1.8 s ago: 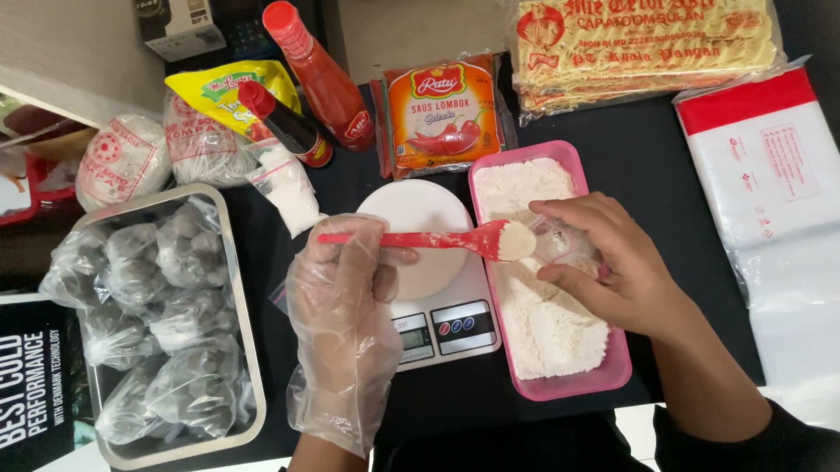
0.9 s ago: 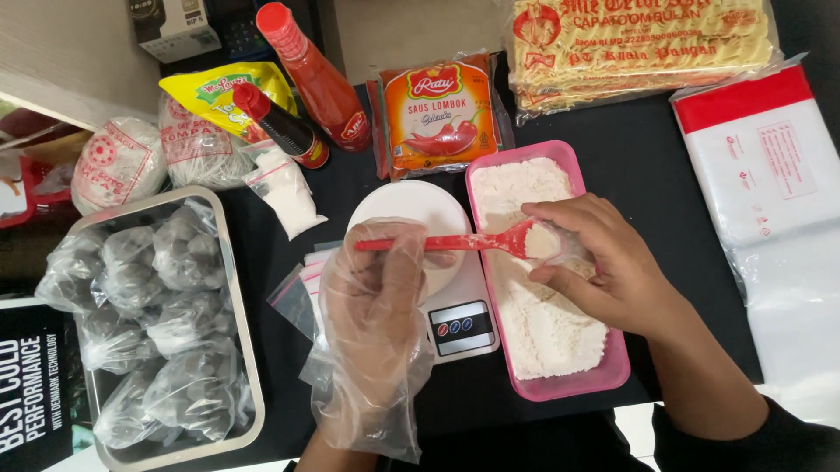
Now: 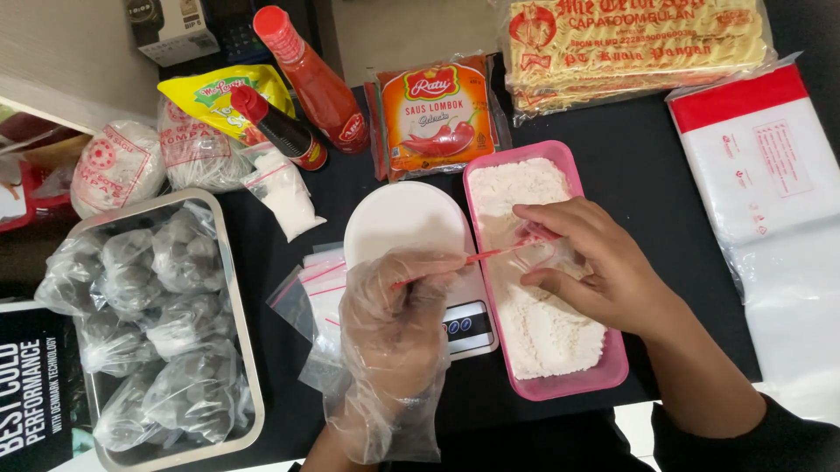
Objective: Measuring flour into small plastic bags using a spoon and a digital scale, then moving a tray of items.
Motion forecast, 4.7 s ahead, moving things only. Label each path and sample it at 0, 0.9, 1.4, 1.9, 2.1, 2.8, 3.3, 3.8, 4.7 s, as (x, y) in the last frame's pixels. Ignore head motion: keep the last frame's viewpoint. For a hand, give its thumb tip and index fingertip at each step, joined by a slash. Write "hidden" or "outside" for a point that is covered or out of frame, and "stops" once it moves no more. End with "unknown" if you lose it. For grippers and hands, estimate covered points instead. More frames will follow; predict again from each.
red plastic spoon: (479, 257) (495, 255) (464, 247) (456, 243) (454, 244) (437, 242) (462, 246) (496, 264) (469, 239)
small clear zip bag of flour: (546, 253) (576, 227) (574, 228) (571, 228) (569, 229) (566, 234) (557, 245) (554, 246) (571, 227)
left hand: (443, 267)/(452, 266) (469, 250)/(476, 249) (416, 232)/(429, 233) (408, 229)/(419, 228) (408, 227)/(420, 229) (377, 225)/(387, 234) (403, 245)/(414, 247) (456, 282)/(453, 283) (430, 237)/(439, 233)
right hand: (523, 282)/(521, 211) (558, 248)/(567, 188) (556, 251)/(562, 189) (553, 253)/(559, 191) (553, 253)/(559, 191) (545, 260)/(547, 198) (530, 272)/(529, 207) (529, 274)/(529, 207) (552, 252)/(560, 191)

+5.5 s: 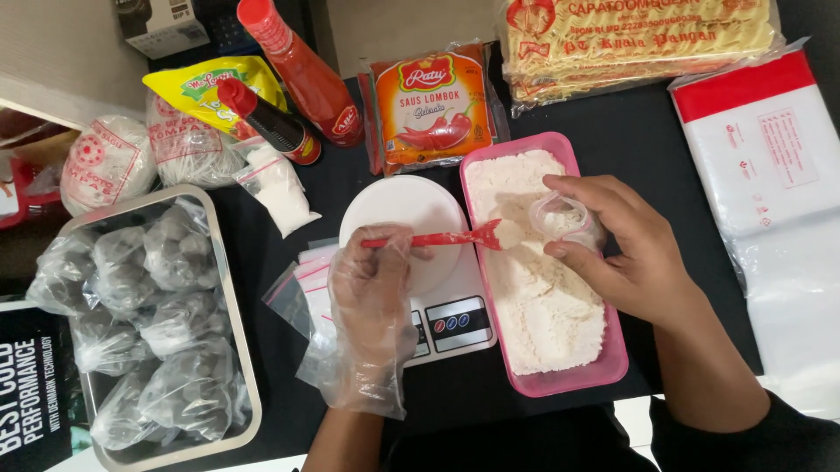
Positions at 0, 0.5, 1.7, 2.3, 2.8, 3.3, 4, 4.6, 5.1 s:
red plastic spoon: (450, 239) (454, 239) (454, 237) (446, 238) (434, 240) (501, 257) (493, 263) (459, 256) (452, 252)
left hand: (400, 235)/(412, 238) (409, 234)/(419, 236) (409, 233)/(417, 235) (393, 230)/(401, 238) (361, 232)/(374, 246) (420, 318)/(471, 287) (461, 266)/(477, 259) (408, 245)/(419, 251) (401, 240)/(411, 248)
right hand: (548, 248)/(554, 185) (548, 248)/(553, 185) (551, 246)/(554, 186) (545, 246)/(548, 186) (531, 260)/(531, 195) (533, 261)/(534, 195) (550, 248)/(560, 184) (548, 249)/(556, 184) (547, 250)/(553, 185)

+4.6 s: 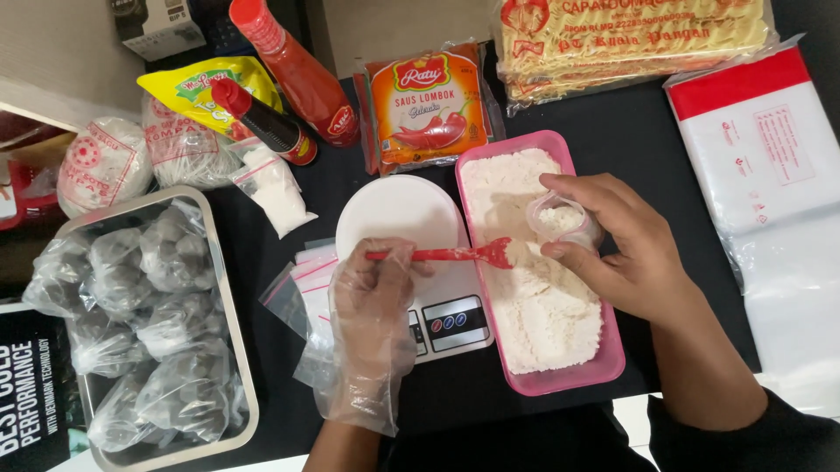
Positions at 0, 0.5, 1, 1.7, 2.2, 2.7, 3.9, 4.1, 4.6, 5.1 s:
red plastic spoon: (454, 254) (447, 251) (415, 234) (465, 250) (482, 263) (465, 261) (454, 261) (426, 257) (469, 241) (507, 267)
small clear zip bag of flour: (563, 222) (561, 220) (547, 231) (553, 234) (561, 218) (562, 220) (561, 219) (555, 223) (549, 236) (559, 228)
left hand: (403, 244)/(414, 250) (395, 239)/(406, 247) (338, 226)/(352, 232) (396, 270)/(404, 275) (450, 269)/(465, 261) (415, 250)/(431, 254) (400, 248)/(409, 258) (356, 247)/(367, 258) (404, 257)/(428, 241) (455, 310)/(477, 302)
right hand: (543, 247)/(551, 182) (542, 248)/(547, 182) (526, 258)/(524, 193) (526, 261)/(528, 192) (544, 248)/(553, 183) (544, 252)/(553, 184) (541, 251)/(550, 184) (537, 253)/(542, 186) (521, 267)/(521, 198) (538, 260)/(550, 184)

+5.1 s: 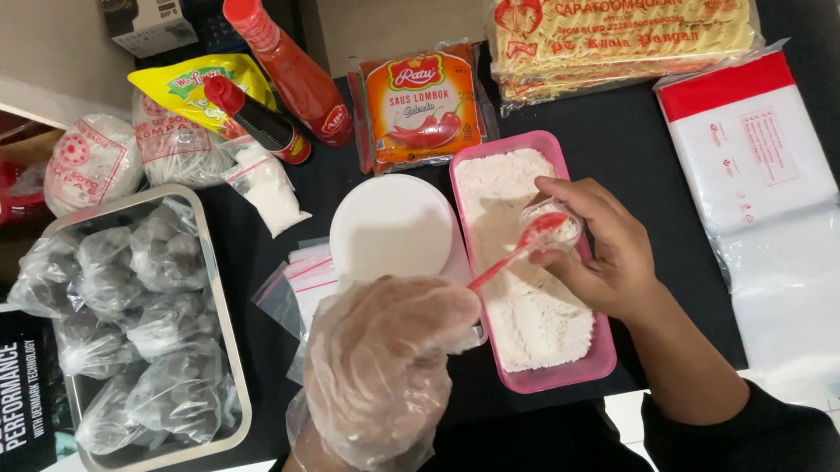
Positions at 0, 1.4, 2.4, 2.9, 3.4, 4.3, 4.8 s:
red plastic spoon: (503, 265) (428, 251) (450, 254) (490, 280) (517, 298) (517, 298) (493, 267)
small clear zip bag of flour: (553, 227) (558, 218) (603, 215) (580, 239) (545, 235) (606, 244) (578, 259)
left hand: (451, 307)/(473, 299) (367, 236)/(386, 251) (395, 258)/(418, 254) (498, 295)/(469, 251) (521, 273)/(518, 244) (437, 260)/(379, 205) (454, 256)/(471, 251)
right hand: (532, 259)/(544, 184) (540, 245)/(551, 175) (579, 244)/(609, 167) (543, 265)/(607, 191) (571, 266)/(586, 191) (565, 254)/(586, 214) (554, 283)/(570, 226)

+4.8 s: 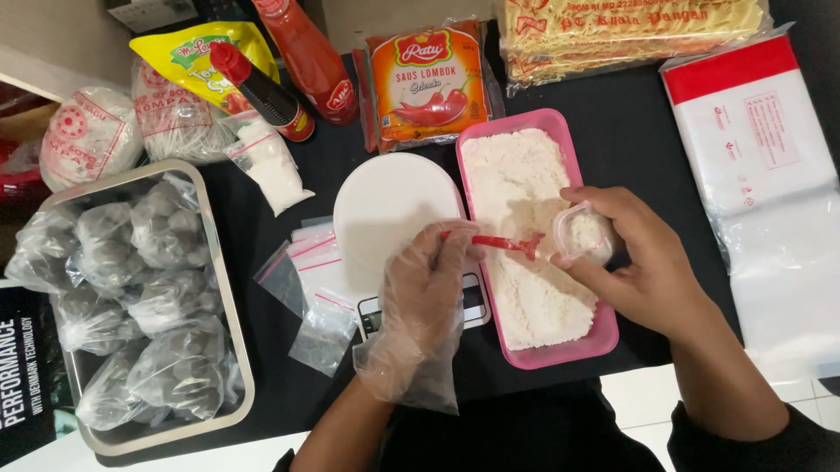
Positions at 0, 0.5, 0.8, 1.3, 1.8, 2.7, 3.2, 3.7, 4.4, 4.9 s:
red plastic spoon: (499, 243) (469, 241) (451, 223) (577, 270) (468, 231) (495, 249) stops
small clear zip bag of flour: (583, 235) (578, 238) (574, 237) (590, 224) (617, 219) (487, 201) (369, 209) (375, 197) (372, 197) (328, 209)
left hand: (460, 232)/(476, 228) (402, 222)/(424, 230) (360, 205)/(393, 214) (548, 357)/(577, 312) (399, 248)/(421, 239) (450, 222)/(457, 205) (343, 191)/(340, 159) (350, 173)/(358, 171) (360, 175)/(363, 188) (325, 180)/(309, 191)
right hand: (559, 260)/(576, 202) (552, 267)/(564, 189) (548, 267)/(557, 189) (557, 248)/(590, 181) (577, 236)/(623, 174) (521, 225)/(515, 155) (391, 180)/(383, 173) (383, 165)/(387, 168) (378, 168)/(384, 169) (331, 189)/(340, 184)

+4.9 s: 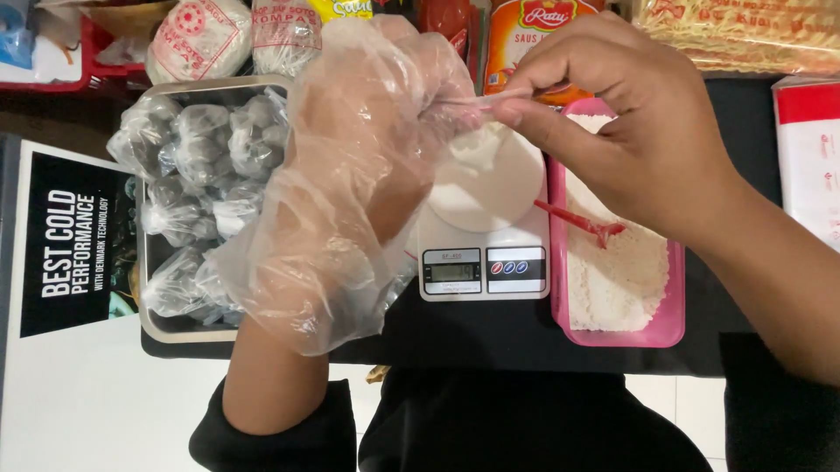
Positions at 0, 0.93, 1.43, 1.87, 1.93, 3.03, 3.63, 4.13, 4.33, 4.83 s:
small clear zip bag of flour: (475, 132) (376, 143) stops
left hand: (474, 106)/(454, 114) (344, 135)/(349, 131) (385, 143)/(372, 137) (570, 264)/(564, 231) (570, 268)/(568, 226) (425, 262)/(412, 228) (430, 257)/(416, 222) (412, 257)/(410, 224) (409, 249)/(408, 218) (410, 236)/(407, 209)
right hand: (500, 107)/(510, 104) (740, 164)/(723, 150) (735, 197)/(722, 178) (692, 224)/(671, 206) (691, 225)/(671, 207) (659, 296)/(685, 244) (660, 293)/(681, 242) (657, 296)/(683, 240) (657, 296)/(682, 240) (655, 312)/(680, 266)

